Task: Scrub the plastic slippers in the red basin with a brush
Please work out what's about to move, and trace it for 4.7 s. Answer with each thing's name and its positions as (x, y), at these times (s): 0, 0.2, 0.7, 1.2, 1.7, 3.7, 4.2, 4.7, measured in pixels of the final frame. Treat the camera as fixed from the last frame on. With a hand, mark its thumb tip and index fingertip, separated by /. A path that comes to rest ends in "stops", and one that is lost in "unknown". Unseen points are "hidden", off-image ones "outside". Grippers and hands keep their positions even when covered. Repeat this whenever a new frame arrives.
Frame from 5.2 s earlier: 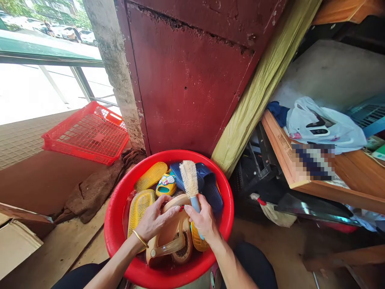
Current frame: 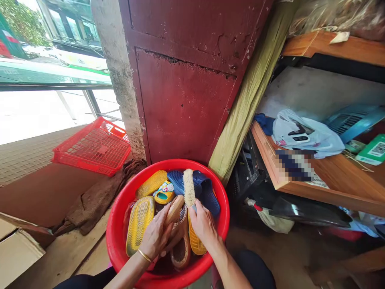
scrub brush with blue handle: (191, 197) (197, 189) (188, 199) (191, 202) (191, 202) (174, 211) (185, 220) (183, 210)
beige plastic sandal: (172, 217) (176, 217) (176, 217) (179, 218) (179, 220) (157, 232) (160, 213) (157, 204)
left hand: (171, 224)/(173, 205) (174, 231)/(177, 209) (178, 233)/(181, 214) (178, 234)/(183, 216) (176, 236)/(183, 218) (158, 212)/(155, 205) (158, 201)/(153, 193) unknown
right hand: (191, 209)/(190, 202) (189, 206)/(193, 194) (187, 219)/(187, 207) (190, 219)/(190, 212) (189, 223)/(191, 214) (181, 230)/(177, 211) (193, 233)/(186, 218) (190, 223)/(185, 208)

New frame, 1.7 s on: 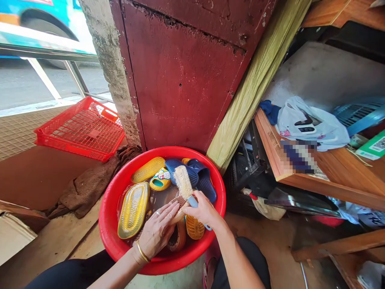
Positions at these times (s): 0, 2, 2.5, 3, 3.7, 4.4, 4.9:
scrub brush with blue handle: (188, 191) (170, 199) (182, 208) (179, 198) (181, 202) (168, 203) (175, 192)
beige plastic sandal: (174, 210) (152, 219) (155, 202) (151, 193) (146, 181) stops
beige plastic sandal: (177, 235) (177, 235) (177, 235) (177, 235) (175, 225) (161, 214) (156, 217)
left hand: (172, 223)/(179, 207) (154, 199)/(151, 193) (153, 189)/(148, 181) unknown
right hand: (185, 211)/(188, 203) (177, 217)/(173, 200) (189, 221)/(183, 206) (187, 212)/(181, 197) (191, 215)/(189, 210) (181, 219)/(178, 201) (182, 211)/(179, 198)

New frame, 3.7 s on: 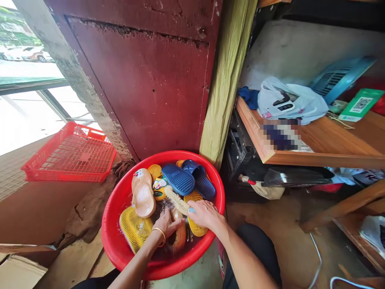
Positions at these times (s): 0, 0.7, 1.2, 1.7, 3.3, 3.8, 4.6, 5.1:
scrub brush with blue handle: (179, 203) (165, 208) (171, 195) (167, 222) (167, 220) (169, 230) (170, 212) (171, 214)
beige plastic sandal: (177, 226) (156, 219) (153, 223) (144, 206) (156, 215) (153, 211) (158, 212) (159, 213)
left hand: (182, 220)/(170, 208) (157, 212)/(154, 201) (155, 217)/(157, 205) (139, 206)/(144, 205) (156, 209)/(169, 210) (152, 205)/(156, 203) (158, 207)/(158, 205) (159, 208)/(158, 205)
right hand: (191, 213)/(188, 209) (180, 220)/(175, 204) (181, 212)/(176, 199) (181, 243)/(173, 219) (163, 210)/(165, 225) (180, 248)/(178, 235) (177, 223)/(173, 208) (174, 220)/(169, 214)

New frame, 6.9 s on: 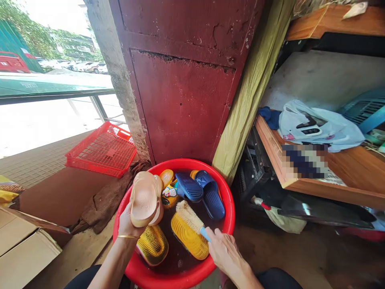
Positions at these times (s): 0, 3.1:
scrub brush with blue handle: (194, 221) (174, 219)
beige plastic sandal: (144, 200) (161, 225)
left hand: (139, 196)/(146, 189) (164, 225)/(169, 222)
right hand: (213, 242)/(207, 230) (189, 236)/(186, 210)

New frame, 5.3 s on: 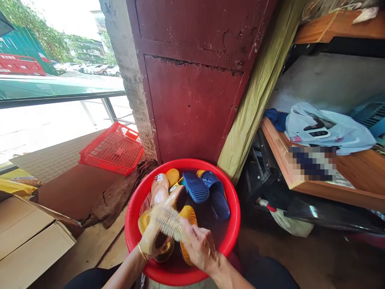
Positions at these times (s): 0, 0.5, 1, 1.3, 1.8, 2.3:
scrub brush with blue handle: (171, 225) (170, 225) (203, 193) (199, 193) (212, 191) (189, 203)
beige plastic sandal: hidden hidden (172, 227) (176, 225) (178, 228) (170, 217)
right hand: (186, 236)/(183, 216) (189, 230)/(185, 212) (206, 209)/(206, 196) (208, 209)/(207, 196) (215, 205)/(215, 192) (199, 221)/(196, 204)

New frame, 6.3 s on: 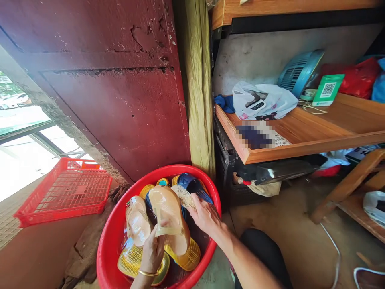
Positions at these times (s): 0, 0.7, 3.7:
scrub brush with blue handle: (185, 198) (184, 190) (187, 194)
beige plastic sandal: (170, 219) (132, 211) (156, 233)
blue slipper with ribbed sole: (150, 201) (150, 201) (146, 211)
left hand: (164, 230)/(169, 222) (125, 220)/(127, 215) (127, 227)/(127, 210)
right hand: (190, 209)/(190, 194) (189, 200)/(190, 186) (192, 203)/(192, 191)

